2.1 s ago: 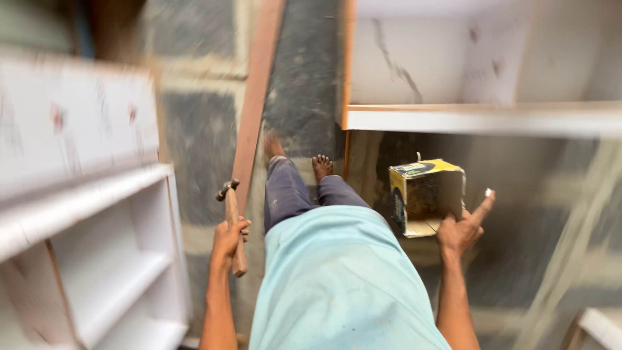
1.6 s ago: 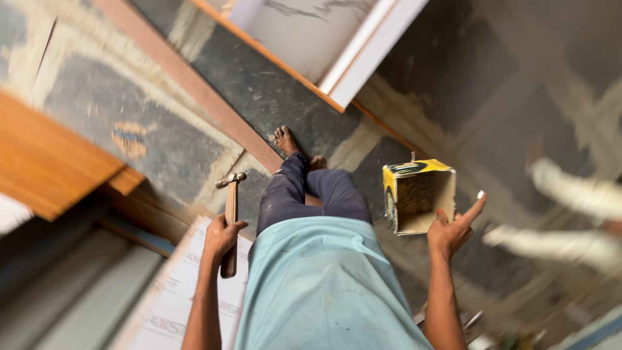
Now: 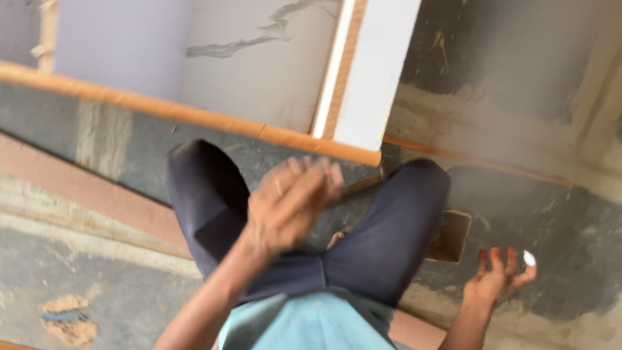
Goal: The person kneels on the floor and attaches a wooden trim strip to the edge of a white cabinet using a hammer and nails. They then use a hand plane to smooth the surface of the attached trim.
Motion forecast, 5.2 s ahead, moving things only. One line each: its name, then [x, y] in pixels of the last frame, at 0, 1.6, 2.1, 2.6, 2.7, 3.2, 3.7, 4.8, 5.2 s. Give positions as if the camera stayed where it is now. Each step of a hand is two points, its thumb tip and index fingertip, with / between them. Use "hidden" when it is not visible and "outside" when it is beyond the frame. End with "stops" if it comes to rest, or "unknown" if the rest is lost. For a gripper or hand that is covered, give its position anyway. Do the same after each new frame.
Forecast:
short wooden trim strip: [345, 152] hidden hidden hidden hidden [116, 60] [113, 53] [108, 55] [116, 45]
right hand: [493, 254]/[529, 259] [316, 174]/[292, 150] [367, 201]/[349, 153] [372, 220]/[368, 179] [350, 224]/[360, 168] [333, 199]/[363, 160] [250, 186]/[275, 139] [277, 201]/[316, 150] [274, 197]/[314, 158]

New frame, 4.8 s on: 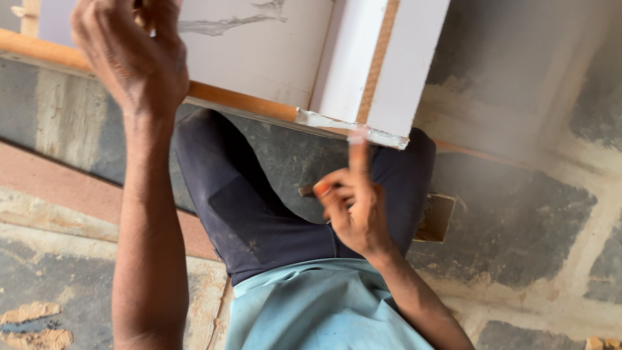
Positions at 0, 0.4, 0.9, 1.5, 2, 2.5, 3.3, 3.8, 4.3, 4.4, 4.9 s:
short wooden trim strip: [142, 16] [157, 3] outside outside [149, 5] outside [155, 6] [388, 190] [366, 133] [360, 132] [353, 133]
left hand: outside outside/[161, 15] outside/[161, 3] outside outside/[162, 12] [160, 6]/[158, 14] outside [355, 199]/[374, 178] [305, 139]/[300, 99] [306, 138]/[305, 104] [304, 127]/[301, 108]
right hand: [323, 184]/[362, 131] [313, 181]/[354, 141] [325, 175]/[359, 128] [306, 160]/[322, 118] [343, 156]/[317, 116] [396, 167]/[409, 117] [407, 189]/[427, 151] [404, 207]/[457, 184] [393, 147]/[452, 100] [385, 149]/[437, 103] [384, 152]/[423, 123]

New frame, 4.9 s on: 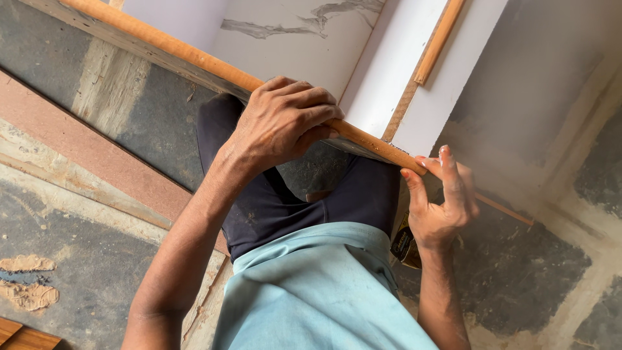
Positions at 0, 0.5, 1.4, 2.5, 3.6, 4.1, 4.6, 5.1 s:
ball-peen hammer with wooden handle: [317, 195] [317, 195] [317, 195] [317, 195] hidden hidden hidden [510, 216]
left hand: [337, 131]/[337, 114] [337, 129]/[336, 114] [336, 133]/[335, 116] [331, 131]/[333, 117] [329, 77]/[326, 76] [351, 108]/[354, 110] [357, 124]/[358, 122] [358, 129]/[358, 129]
right hand: [403, 168]/[446, 146] [412, 166]/[467, 142] [516, 44]/outside [458, 82]/[442, 58] [374, 197]/[372, 194] [388, 192]/[393, 182] [468, 189]/[506, 182] [481, 248]/[533, 236]

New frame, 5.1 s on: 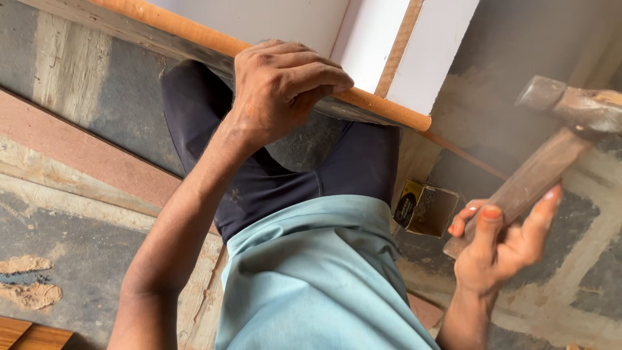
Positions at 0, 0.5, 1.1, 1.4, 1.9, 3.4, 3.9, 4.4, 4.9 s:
ball-peen hammer with wooden handle: [539, 167] [466, 144] [407, 137] [405, 135] [422, 133] [445, 161] [390, 142] [465, 163] [473, 166]
left hand: [343, 79]/[343, 79] [345, 85]/[348, 76] [341, 82]/[351, 39] [343, 84]/[355, 36] [335, 97]/[347, 41] [330, 98]/[332, 68] [329, 95]/[338, 47] [317, 115]/outside [317, 111]/outside
right hand: [494, 208]/[557, 189] [452, 204]/[502, 173] [424, 195]/[446, 161] [417, 193]/[441, 161] [423, 190]/[453, 158] [419, 196]/[463, 172] [402, 189]/[431, 164] [435, 206]/[486, 187] [438, 207]/[492, 189]

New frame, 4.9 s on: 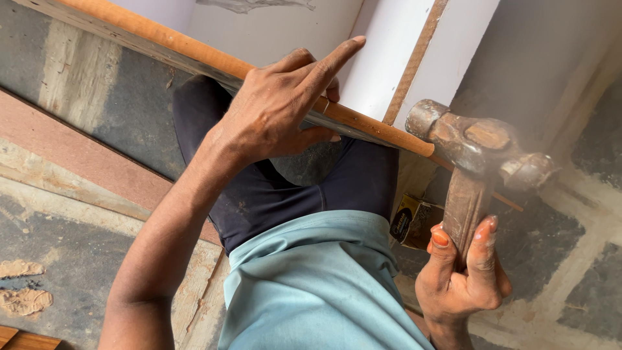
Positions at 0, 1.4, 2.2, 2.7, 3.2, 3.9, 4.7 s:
ball-peen hammer with wooden handle: [470, 190] [518, 175] [524, 173] [515, 171] [520, 172] [506, 155] [507, 159]
left hand: [328, 135]/[351, 37] [337, 129]/[353, 78] [328, 140]/[360, 43] [328, 134]/[346, 87] [299, 126]/[288, 82] [261, 92]/[231, 120] [233, 40]/[258, 43]
right hand: [441, 231]/[493, 219] [470, 223]/[526, 211] [473, 224]/[528, 209] [467, 223]/[520, 207] [475, 220]/[526, 203] [478, 187]/[512, 165] [491, 177]/[519, 159]

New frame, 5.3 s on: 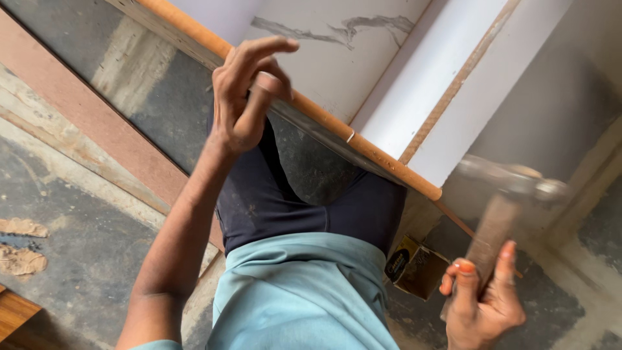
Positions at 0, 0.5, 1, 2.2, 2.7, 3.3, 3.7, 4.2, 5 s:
ball-peen hammer with wooden handle: [498, 222] [430, 204] [446, 210] [409, 199] [405, 200] [495, 236] [421, 247] [387, 265] [387, 265]
left hand: [272, 71]/[290, 46] [351, 147]/[337, 116] [348, 147]/[336, 116] [352, 145]/[339, 116] [347, 149]/[339, 114] [349, 149]/[351, 112] [420, 186]/[428, 179] [408, 183]/[409, 172] [395, 244]/[411, 237]
right hand: [465, 263]/[504, 238] [420, 251]/[456, 231] [429, 251]/[466, 238] [408, 241]/[431, 221] [407, 235]/[424, 213] [462, 274]/[503, 259] [406, 279]/[414, 262] [389, 275]/[388, 279] [433, 264]/[440, 265]

